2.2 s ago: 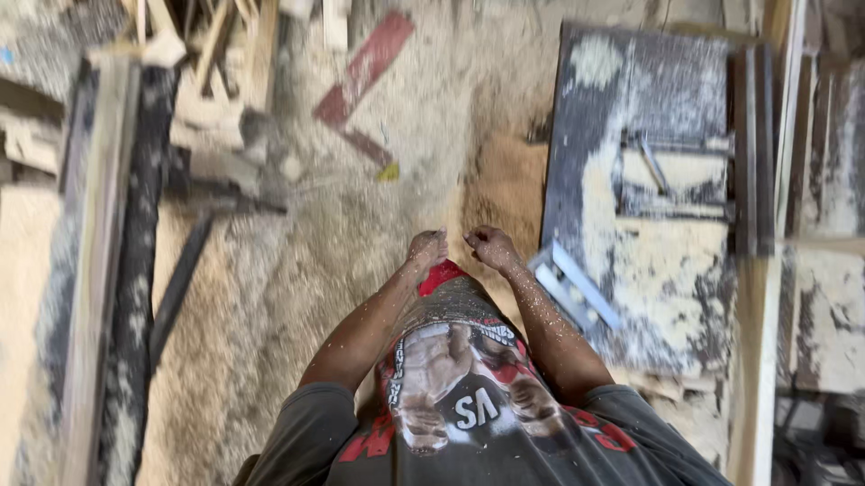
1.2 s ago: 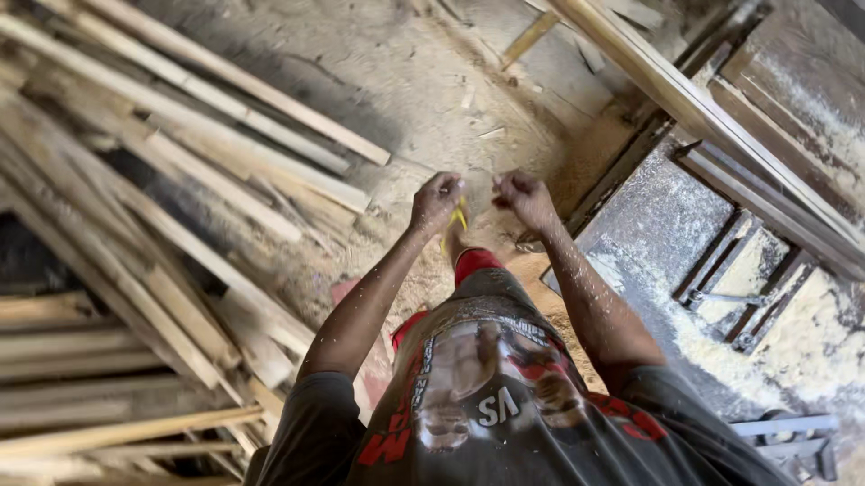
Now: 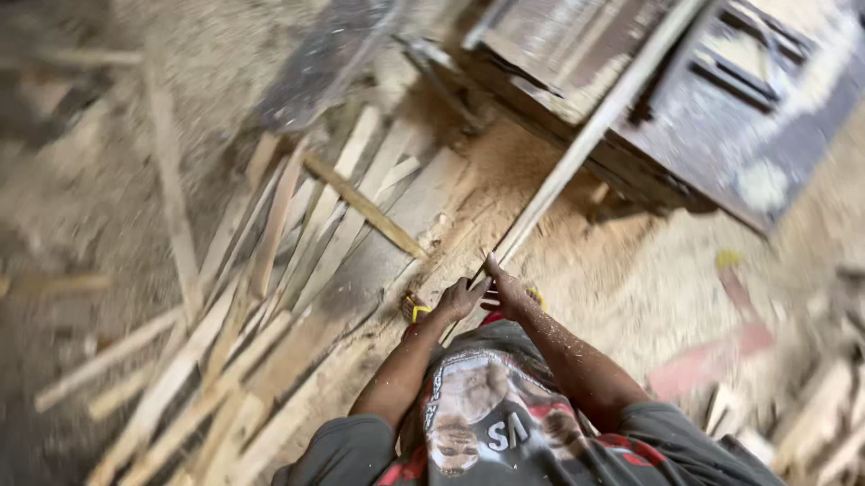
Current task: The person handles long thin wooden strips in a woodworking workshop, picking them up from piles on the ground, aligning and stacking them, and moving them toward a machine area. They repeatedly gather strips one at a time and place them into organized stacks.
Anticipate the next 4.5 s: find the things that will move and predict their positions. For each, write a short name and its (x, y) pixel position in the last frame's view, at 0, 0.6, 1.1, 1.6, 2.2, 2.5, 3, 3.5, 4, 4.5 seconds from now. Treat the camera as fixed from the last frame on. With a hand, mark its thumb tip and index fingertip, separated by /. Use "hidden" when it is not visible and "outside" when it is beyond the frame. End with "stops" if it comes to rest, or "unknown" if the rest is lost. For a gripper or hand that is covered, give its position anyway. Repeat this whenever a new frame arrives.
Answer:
long pale wooden strip: (592, 124) (531, 200) (511, 225) (502, 237) (489, 258) (482, 268) (469, 286) (457, 298) (447, 313) (441, 325)
long wooden strip with yellow and brown streaks: (600, 131) (544, 216) (525, 242) (518, 257) (506, 280) (499, 292) (487, 311) (477, 328) (466, 347) (461, 358)
left hand: (495, 276)/(472, 281) (486, 277)/(469, 289) (478, 287)/(459, 297) (466, 300)/(451, 307) (456, 321)/(440, 320) (449, 331)/(434, 329) (435, 349)/(422, 343) (423, 366)/(412, 358) (412, 382)/(400, 372) (402, 400)/(392, 390)
right hand: (488, 250)/(477, 265) (492, 262)/(489, 281) (484, 272)/(488, 288) (474, 291)/(473, 302) (464, 314)/(463, 324) (457, 326)/(456, 335) (444, 347)/(446, 352) (432, 366)/(431, 370) (422, 385)/(422, 388) (413, 400)/(414, 404)

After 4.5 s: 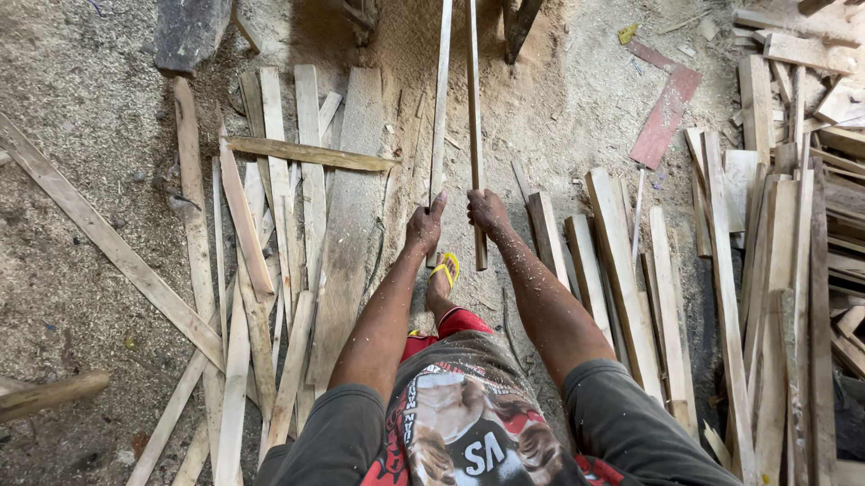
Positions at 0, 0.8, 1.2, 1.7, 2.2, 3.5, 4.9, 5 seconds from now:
long pale wooden strip: (441, 94) (434, 106) (428, 116) (425, 135) (423, 167) (419, 229) (413, 283) (413, 287)
long wooden strip with yellow and brown streaks: (474, 101) (475, 113) (473, 122) (472, 142) (472, 174) (472, 239) (464, 297) (462, 298)
left hand: (450, 182)/(437, 212) (441, 214)/(430, 244) (437, 232)/(427, 265) (431, 251)/(422, 280) (429, 275)/(420, 301) (428, 335)/(415, 349) (421, 397)/(410, 393) (422, 403)/(411, 394)
right hand: (459, 176)/(462, 190) (460, 210)/(463, 223) (463, 234)/(470, 219) (463, 256)/(468, 226) (463, 276)/(467, 256) (464, 342)/(471, 309) (461, 406)/(460, 373) (460, 408)/(460, 374)

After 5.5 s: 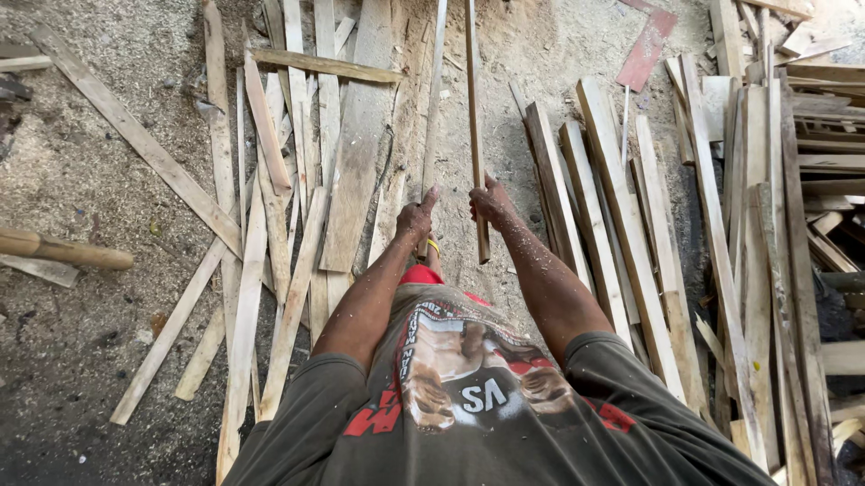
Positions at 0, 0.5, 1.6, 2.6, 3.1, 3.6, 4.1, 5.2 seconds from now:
long pale wooden strip: (437, 68) (436, 85) (407, 219) (419, 31) outside outside stops
long wooden strip with yellow and brown streaks: (473, 81) (473, 97) (461, 237) (477, 73) outside outside outside outside
left hand: (441, 179)/(432, 217) (443, 196)/(434, 232) (404, 316)/(403, 332) (422, 127)/(422, 148) (406, 7)/(405, 30) outside (509, 85)/(512, 92) outside
right hand: (466, 185)/(469, 169) (464, 200)/(472, 177) (453, 354)/(446, 344) (486, 193)/(485, 181) (481, 88)/(478, 88) (491, 58)/(485, 60) (517, 55)/(545, 64) (608, 107)/(656, 102)

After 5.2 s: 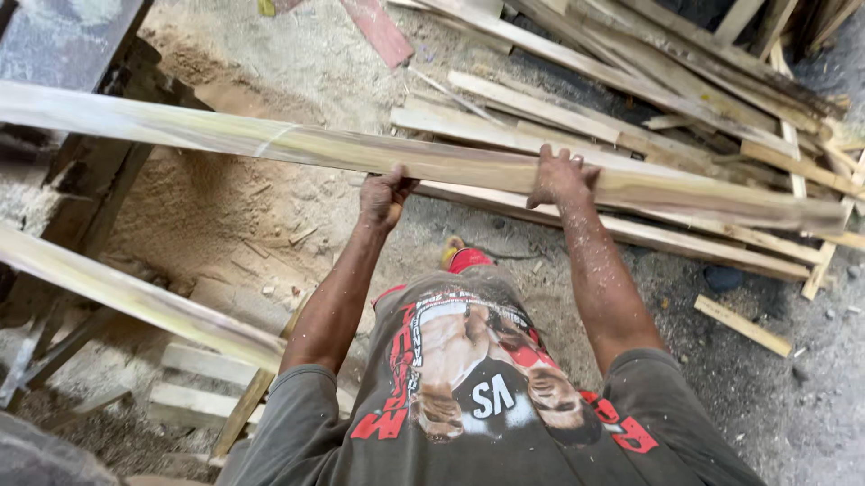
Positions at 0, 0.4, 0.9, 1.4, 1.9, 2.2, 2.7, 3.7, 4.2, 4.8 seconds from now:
long wooden strip with yellow and brown streaks: (385, 155) (363, 70) outside outside outside outside outside outside outside outside
left hand: (399, 155)/(400, 147) (377, 79)/(377, 73) outside outside outside outside outside outside outside outside
right hand: (532, 205)/(547, 153) (471, 131)/(472, 99) (379, 15)/outside outside outside outside outside outside outside outside

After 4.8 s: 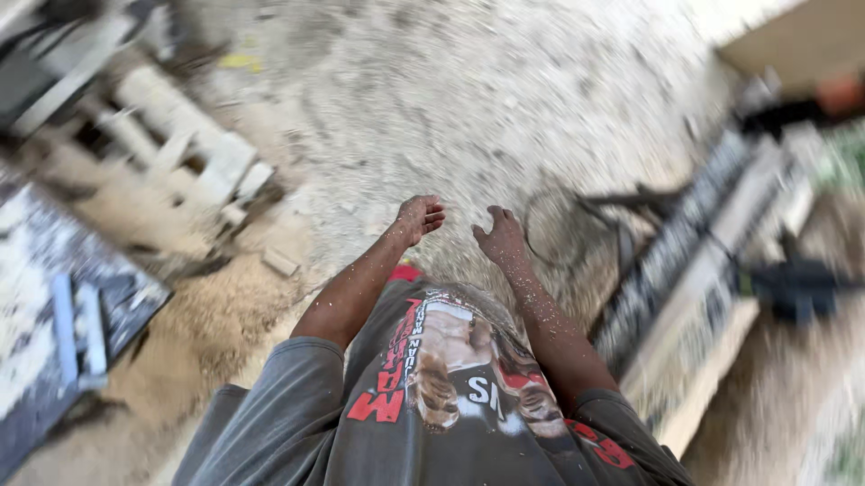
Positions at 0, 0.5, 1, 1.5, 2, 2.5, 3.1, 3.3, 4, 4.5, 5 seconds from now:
long pale wooden strip: (53, 142) (53, 142) (53, 142) outside outside outside outside outside outside outside outside
left hand: (440, 190)/(442, 200) (296, 141)/(300, 142) (213, 56)/(219, 57) (115, 60)/(121, 58) (151, 47)/(154, 51) (159, 9)/(163, 19) outside outside outside outside outside
right hand: (473, 227)/(490, 205) (350, 136)/(347, 123) (237, 40)/(237, 31) (93, 5)/outside (87, 27)/(91, 40) outside outside outside outside outside outside

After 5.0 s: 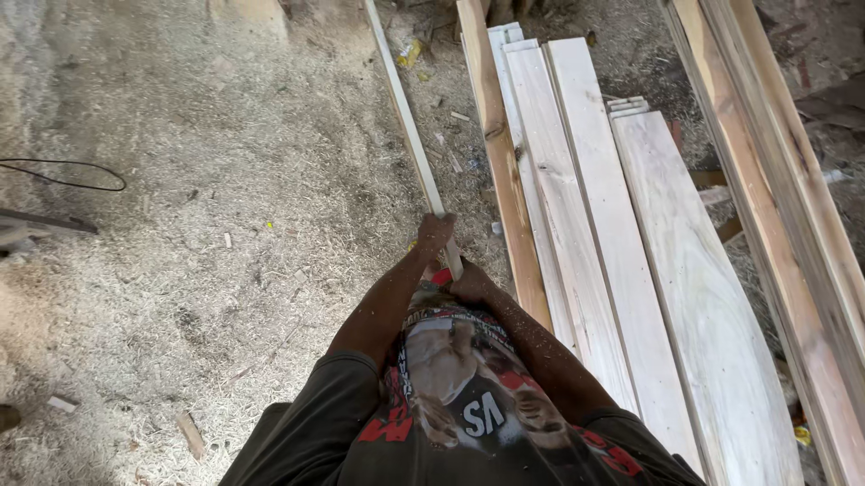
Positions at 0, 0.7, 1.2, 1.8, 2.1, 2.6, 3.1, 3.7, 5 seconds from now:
long pale wooden strip: (401, 108) (404, 100) (398, 87) (398, 81) (394, 80) (395, 101) (391, 82) (385, 84) (380, 68)
left hand: (461, 207)/(449, 221) (460, 191)/(451, 206) (453, 181)/(444, 201) (454, 178)/(442, 197) (450, 174)/(438, 194) (442, 185)/(443, 208) (442, 190)/(444, 216) (431, 184)/(431, 211) (427, 171)/(427, 197)
right hand: (435, 286)/(443, 258) (439, 267)/(438, 243) (433, 260)/(438, 230) (436, 255)/(441, 224) (431, 254)/(435, 225) (419, 257)/(429, 232) (414, 256)/(426, 229) (411, 248)/(420, 226) (410, 236)/(414, 213)

